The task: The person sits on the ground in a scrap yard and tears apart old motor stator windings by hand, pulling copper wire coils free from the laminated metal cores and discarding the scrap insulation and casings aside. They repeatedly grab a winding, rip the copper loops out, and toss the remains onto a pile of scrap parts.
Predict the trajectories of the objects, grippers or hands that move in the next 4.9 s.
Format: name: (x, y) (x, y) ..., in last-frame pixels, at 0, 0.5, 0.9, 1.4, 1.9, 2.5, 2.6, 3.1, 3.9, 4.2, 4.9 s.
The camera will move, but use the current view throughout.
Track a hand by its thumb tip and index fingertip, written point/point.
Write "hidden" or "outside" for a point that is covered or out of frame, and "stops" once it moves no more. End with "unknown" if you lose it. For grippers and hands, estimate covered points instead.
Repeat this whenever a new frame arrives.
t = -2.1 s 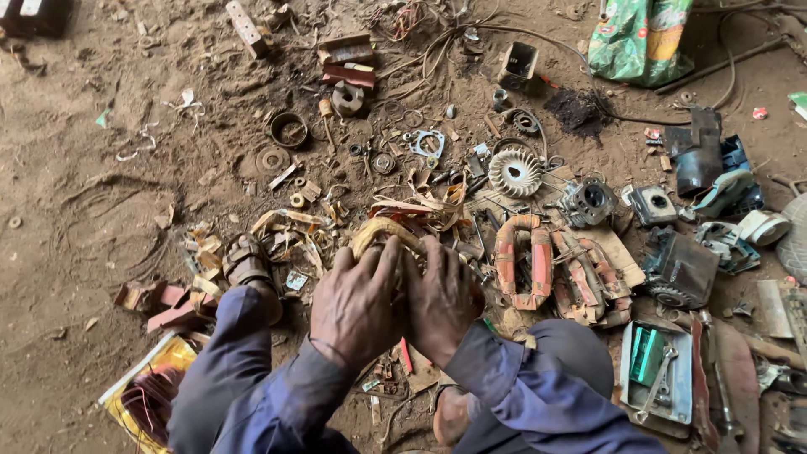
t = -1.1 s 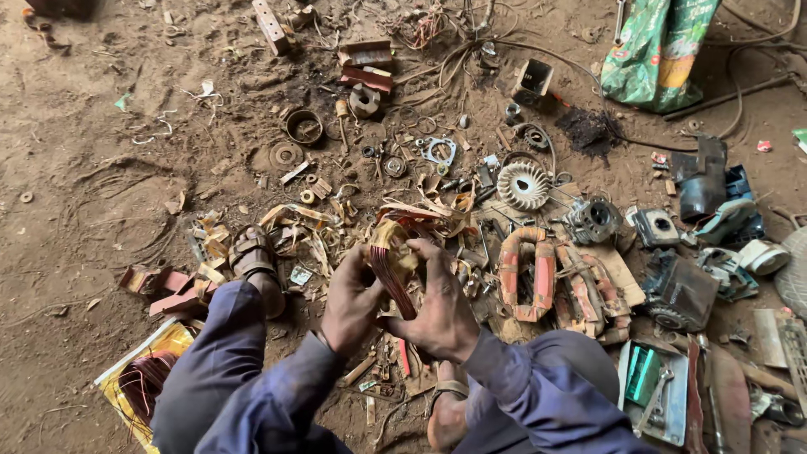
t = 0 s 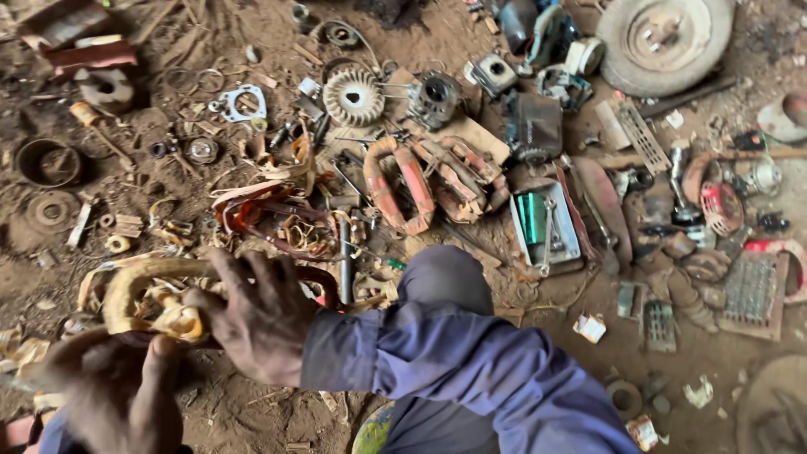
copper wire coil: (189, 303) (253, 298) (215, 312) (224, 309) (237, 311) (241, 318) (242, 317) (239, 315) (203, 317) (186, 312) (224, 329)
yellowish cloth insulation tape: (158, 309) (167, 305) outside outside (184, 289) (189, 287) (190, 285) (215, 260) (275, 261) (243, 287) (269, 241)
left hand: (158, 337)/(106, 326) (221, 342)/(180, 315) outside outside (214, 300)/(217, 280) (225, 313)/(198, 280) (218, 307)/(197, 286) (240, 336)/(204, 278) (220, 293)/(203, 286) (193, 295)/(190, 307) (254, 318)/(235, 321)
right hand: (206, 326)/(189, 295) (207, 317)/(197, 294) (239, 340)/(216, 244) (241, 364)/(217, 266) (233, 366)/(220, 262) (226, 300)/(212, 292) (222, 298)/(206, 290) (242, 274)/(230, 265) (258, 265)/(283, 252) (247, 283)/(262, 273) (250, 205)/(236, 210)

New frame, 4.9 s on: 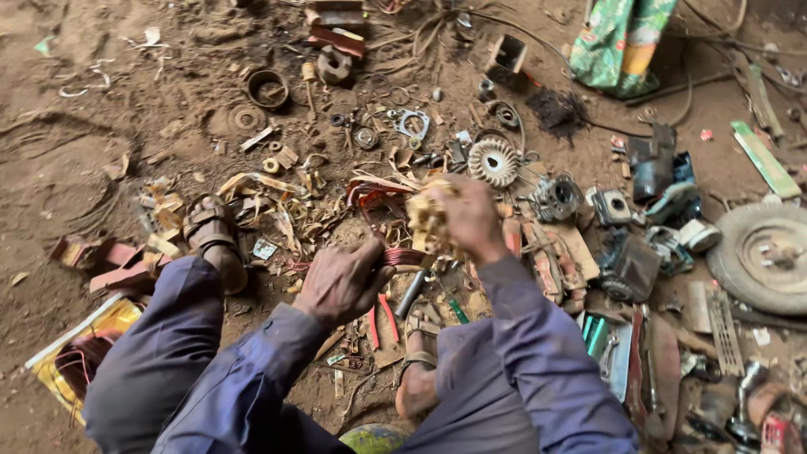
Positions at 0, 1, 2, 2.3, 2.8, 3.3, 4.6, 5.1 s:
copper wire coil: (366, 262) (359, 262) (373, 271) (363, 264) (361, 280) (369, 256) (343, 238) (363, 267)
yellowish cloth insulation tape: (430, 221) (372, 250) (434, 188) (420, 230) (497, 159) (389, 234) (420, 221) (398, 228)
left hand: (392, 267)/(374, 261) (351, 225)/(361, 229) (378, 242)/(376, 251) (357, 221)/(359, 237) (391, 272)/(383, 276) (379, 255)/(376, 238) (340, 227)/(340, 230) (392, 273)/(376, 264)
right hand: (438, 188)/(423, 187) (370, 267)/(363, 211) (421, 189)/(424, 180) (426, 228)/(437, 213) (506, 137)/(507, 135) (391, 194)/(369, 236) (440, 213)/(426, 201) (385, 195)/(379, 194)

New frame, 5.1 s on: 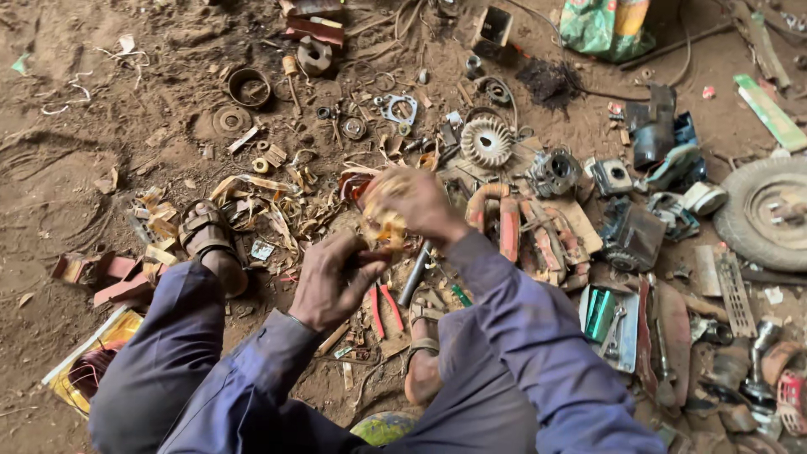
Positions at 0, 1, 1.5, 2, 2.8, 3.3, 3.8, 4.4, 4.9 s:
copper wire coil: (353, 262) (345, 261) (322, 244) (335, 261) (348, 270) (348, 272) (365, 270) (346, 251) (317, 237)
yellowish cloth insulation tape: (385, 219) (338, 251) (431, 215) (599, 133) (358, 215) (374, 188) (375, 255) (348, 225) (366, 237)
left hand: (382, 265)/(367, 257) (314, 208)/(330, 218) (324, 207)/(323, 204) (337, 218)/(344, 221) (336, 220)/(338, 234) (369, 249)/(363, 254) (368, 247)/(358, 231) (307, 204)/(324, 217) (316, 209)/(316, 215)
right hand: (369, 187)/(362, 187) (342, 286)/(327, 223) (414, 208)/(417, 200) (602, 114)/(593, 114) (346, 245)/(368, 200) (385, 190)/(371, 181) (361, 255)/(341, 249) (349, 261)/(330, 225) (377, 228)/(367, 229)

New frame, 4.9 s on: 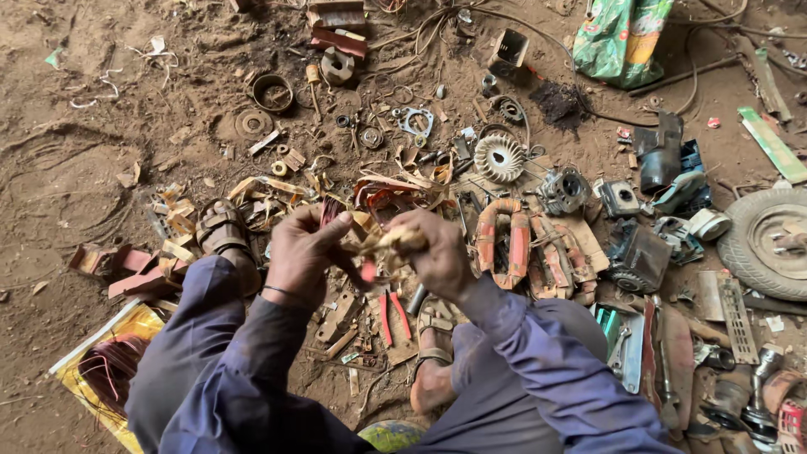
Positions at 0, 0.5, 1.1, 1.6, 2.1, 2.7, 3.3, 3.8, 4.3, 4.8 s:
copper wire coil: (345, 240) (360, 249) (384, 258) (360, 259) (348, 257) (380, 250) (363, 262) (388, 269) (374, 255) (359, 256)
yellowish cloth insulation tape: (391, 242) (455, 166) (400, 245) (370, 257) (454, 183) (398, 250) (385, 255) (388, 206) (400, 256) (427, 209)
left hand: (347, 212)/(346, 218) (374, 255)/(365, 249) (364, 226)/(359, 232) (341, 216)/(348, 224) (361, 256)/(356, 244) (380, 248)/(374, 241) (356, 229)/(361, 232) (382, 260)/(371, 246) (363, 231)/(357, 231) (357, 235)/(353, 241)
right hand: (403, 234)/(393, 235) (449, 161)/(444, 152) (400, 182)/(359, 218) (357, 283)/(357, 237) (472, 155)/(472, 149) (377, 216)/(373, 246) (379, 245)/(372, 232) (375, 205)/(360, 214) (389, 232)/(388, 207) (427, 207)/(420, 211)

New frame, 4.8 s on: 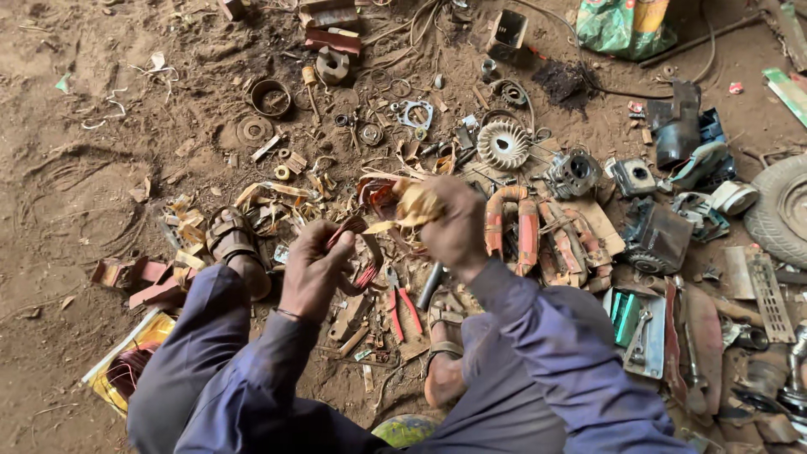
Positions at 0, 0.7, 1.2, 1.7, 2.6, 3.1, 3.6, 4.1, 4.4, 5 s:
copper wire coil: (356, 256) (341, 244) (381, 263) (388, 265) (357, 238) (357, 226) (412, 198) (438, 195) (444, 202) (487, 197)
yellowish cloth insulation tape: (416, 206) (417, 273) (419, 188) (380, 255) (356, 323) (356, 323) (393, 274) (400, 272) (386, 296) (418, 288)
left hand: (351, 236)/(348, 241) (306, 202)/(315, 223) (363, 255)/(366, 257) (360, 229)/(366, 235) (305, 213)/(326, 219) (316, 220)/(329, 223) (407, 282)/(398, 254) (404, 319)/(403, 317) (412, 349)/(404, 353) (399, 312)/(399, 311)
right hand: (419, 202)/(412, 207) (405, 282)/(408, 272) (416, 175)/(414, 171) (376, 217)/(365, 245) (353, 286)/(354, 231) (377, 255)/(370, 250) (419, 203)/(406, 205) (428, 193)/(427, 190) (461, 178)/(465, 177) (538, 146)/(514, 178)

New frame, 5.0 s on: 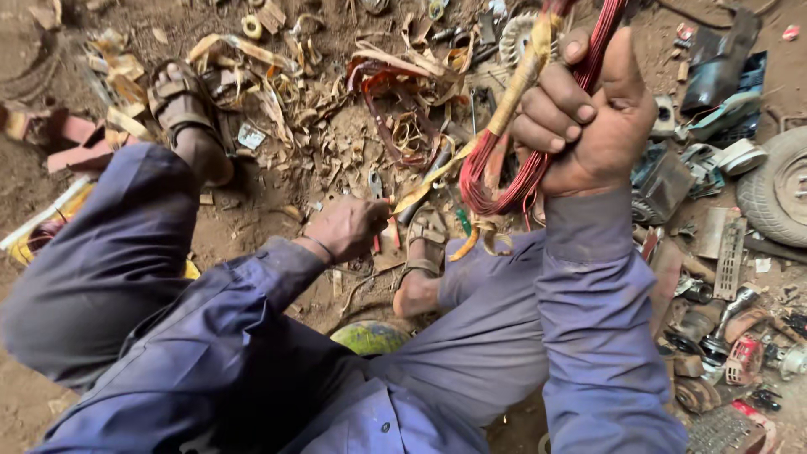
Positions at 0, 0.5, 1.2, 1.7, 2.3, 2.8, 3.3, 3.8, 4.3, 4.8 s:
copper wire coil: (536, 101) (488, 129) (444, 141) (433, 140) (436, 173) (453, 170) (449, 143) (442, 147) (478, 119) (420, 140)
yellowish cloth insulation tape: (410, 202) (349, 204) (416, 138) (381, 183) (347, 225) (347, 225) (415, 135) (406, 107) (447, 148) (365, 217)
left hand: (384, 226)/(384, 224) (357, 197)/(349, 194) (439, 131)/(398, 131) (424, 110)/(405, 126) (396, 127)/(418, 92) (367, 101)/(366, 109) (411, 145)/(396, 148) (399, 101)/(390, 116) (446, 162)/(441, 189) (387, 153)/(376, 170)
right hand: (631, 37)/(583, 79) (513, 76)/(491, 100) (501, 90)/(464, 89) (452, 96)/(438, 115) (496, 112)/(459, 137) (510, 100)/(466, 110) (482, 85)/(461, 107) (465, 89)/(454, 117) (455, 27)/(466, 41) (367, 56)/(389, 103)

